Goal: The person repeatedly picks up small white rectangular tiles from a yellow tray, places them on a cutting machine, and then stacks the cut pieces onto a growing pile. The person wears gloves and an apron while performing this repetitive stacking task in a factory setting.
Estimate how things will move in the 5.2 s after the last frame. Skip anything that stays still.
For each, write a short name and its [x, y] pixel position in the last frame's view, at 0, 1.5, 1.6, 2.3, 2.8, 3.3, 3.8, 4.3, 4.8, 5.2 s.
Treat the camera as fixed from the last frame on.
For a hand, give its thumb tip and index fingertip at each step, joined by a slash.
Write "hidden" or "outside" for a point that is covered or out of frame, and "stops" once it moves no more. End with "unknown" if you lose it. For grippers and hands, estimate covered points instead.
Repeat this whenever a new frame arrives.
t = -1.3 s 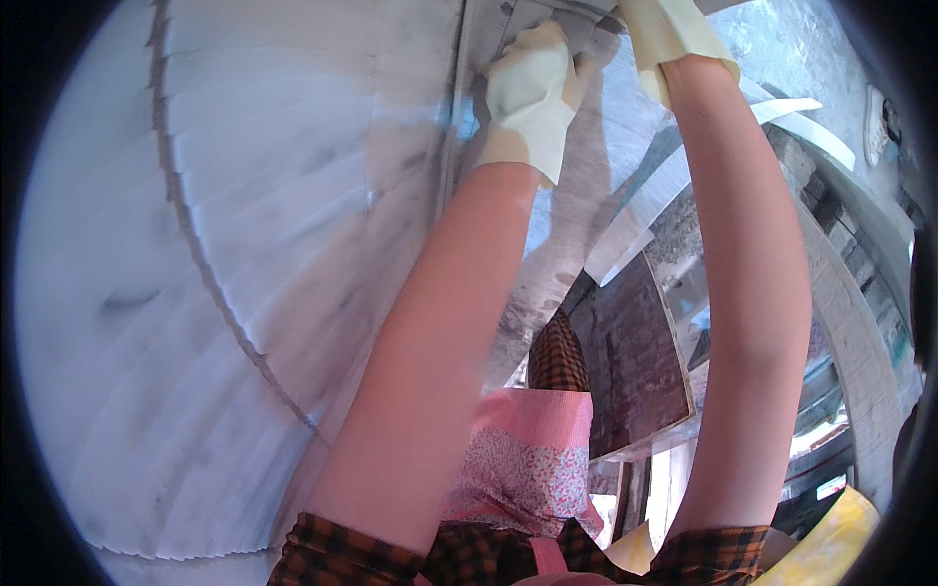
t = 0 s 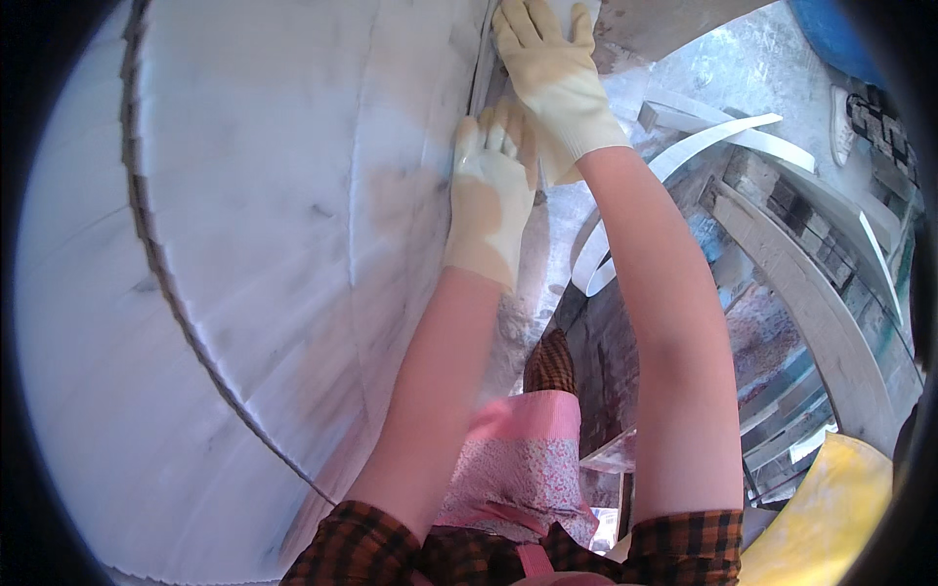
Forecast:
long white flexible strip: [674, 152] [647, 158] [622, 150] [628, 145] [608, 232] outside outside outside hidden [101, 501]
long white flexible strip: [755, 141] [755, 141] [755, 141] [685, 108] [734, 225] hidden outside outside hidden [137, 573]
left hand: [484, 128]/[497, 105] [610, 176]/[598, 152] [600, 166]/[591, 145] [616, 160]/[601, 148] [579, 235]/[578, 218] outside outside outside outside outside/[206, 581]
right hand: [509, 54]/[505, 15] [663, 124]/[630, 123] [700, 135]/[682, 135] [680, 103]/[666, 93] [635, 255]/[612, 235] outside unknown

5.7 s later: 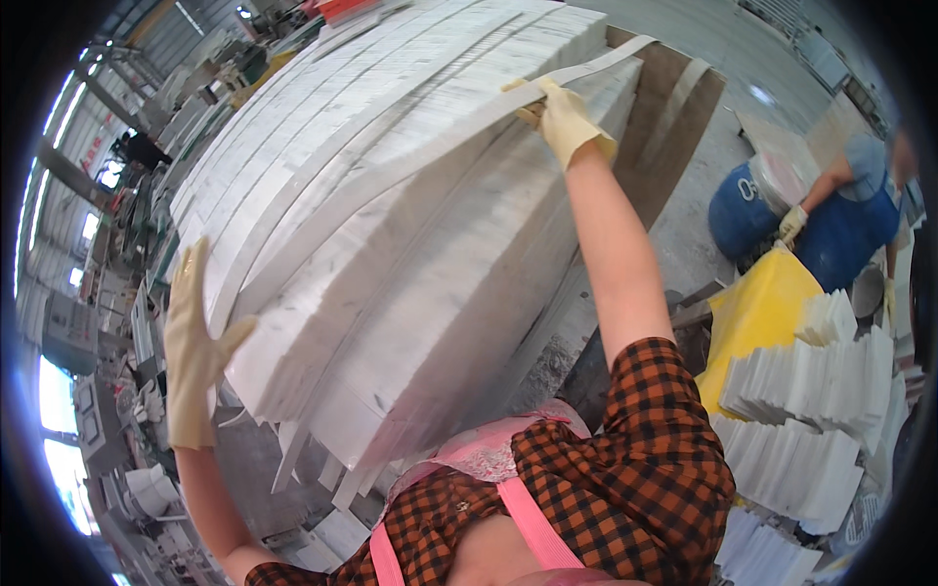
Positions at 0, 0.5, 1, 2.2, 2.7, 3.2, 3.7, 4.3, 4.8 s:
long white flexible strip: [399, 167] [466, 133] [462, 208] [513, 154] stops
long white flexible strip: [671, 113] [671, 113] [671, 113] [628, 139] [600, 117] [505, 183] [512, 189] [513, 201] [528, 180]
left hand: [242, 322]/[209, 248] [317, 268]/[326, 194] [288, 434]/[289, 373] [342, 286]/[349, 241] [524, 229]/[522, 152] [360, 401]/[353, 309] [401, 367]/[396, 295] [456, 237]/[458, 225] [461, 222]/[457, 211]
right hand: [540, 79]/[518, 82] [540, 84]/[521, 93] [541, 116]/[528, 133] [655, 93]/[651, 98] [623, 87]/[609, 80] [582, 96]/[577, 108] [617, 87]/[626, 92] [563, 107]/[570, 90] [562, 107]/[573, 84]

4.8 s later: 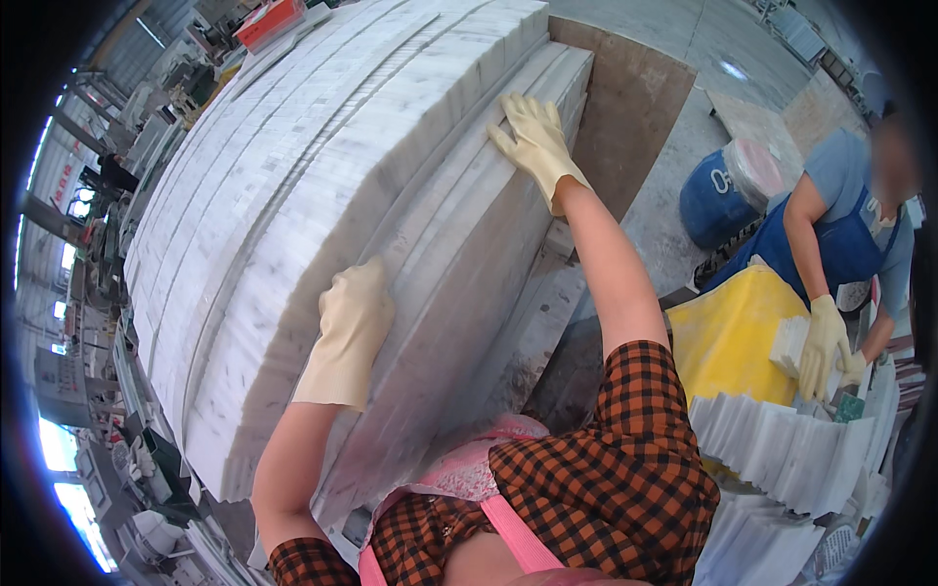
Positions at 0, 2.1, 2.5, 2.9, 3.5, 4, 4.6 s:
left hand: [375, 294]/[370, 281] [286, 451]/[281, 424] [296, 490]/[283, 448] outside outside outside outside
right hand: [490, 129]/[504, 98] [286, 449]/[294, 439] outside outside outside outside outside

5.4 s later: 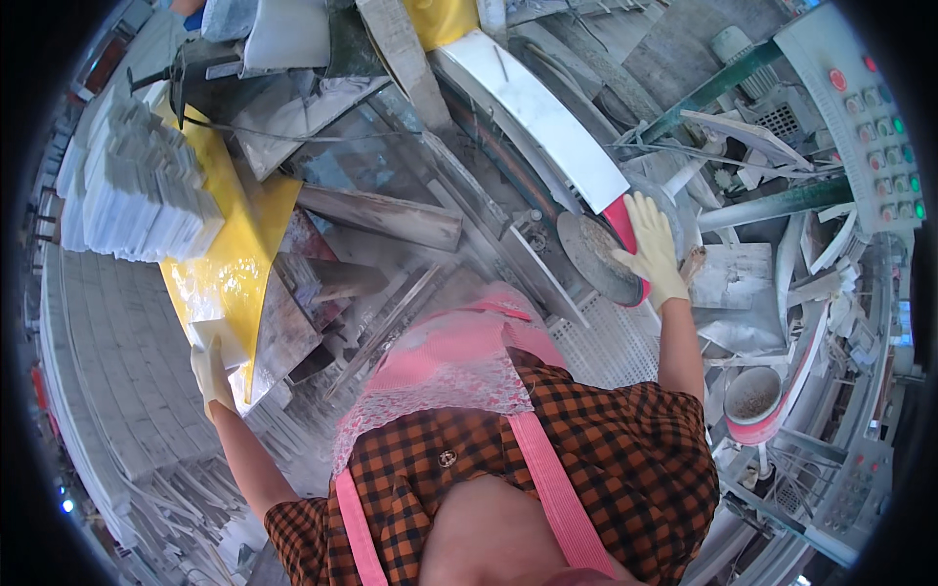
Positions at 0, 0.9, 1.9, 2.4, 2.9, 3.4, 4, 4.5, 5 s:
small white marble tiles: [218, 341] [222, 336] [205, 342] [221, 314] [228, 330] stops
small white marble tiles: [602, 188] [563, 131] [241, 291] [238, 292] [240, 327] [235, 320] [235, 318] [235, 322] [238, 331]
small white marble tiles: hidden hidden hidden hidden [508, 81] [508, 81] [508, 81] [508, 81] [565, 147]
left hand: [213, 334]/[209, 332] [229, 328]/[222, 331] [222, 315]/[235, 322] [250, 292]/[235, 305] [226, 318]/[213, 323] [233, 315]/[218, 330] [230, 313]/[218, 322] [224, 313]/[225, 310] [221, 321]/[216, 320]
right hand: [620, 243]/[630, 194] [571, 166]/[560, 123] [227, 308]/[229, 283] [280, 331]/[255, 297] [523, 121]/[526, 110] [469, 72]/[482, 51] [498, 89]/[496, 66] [556, 137]/[549, 107] [571, 176]/[549, 133]

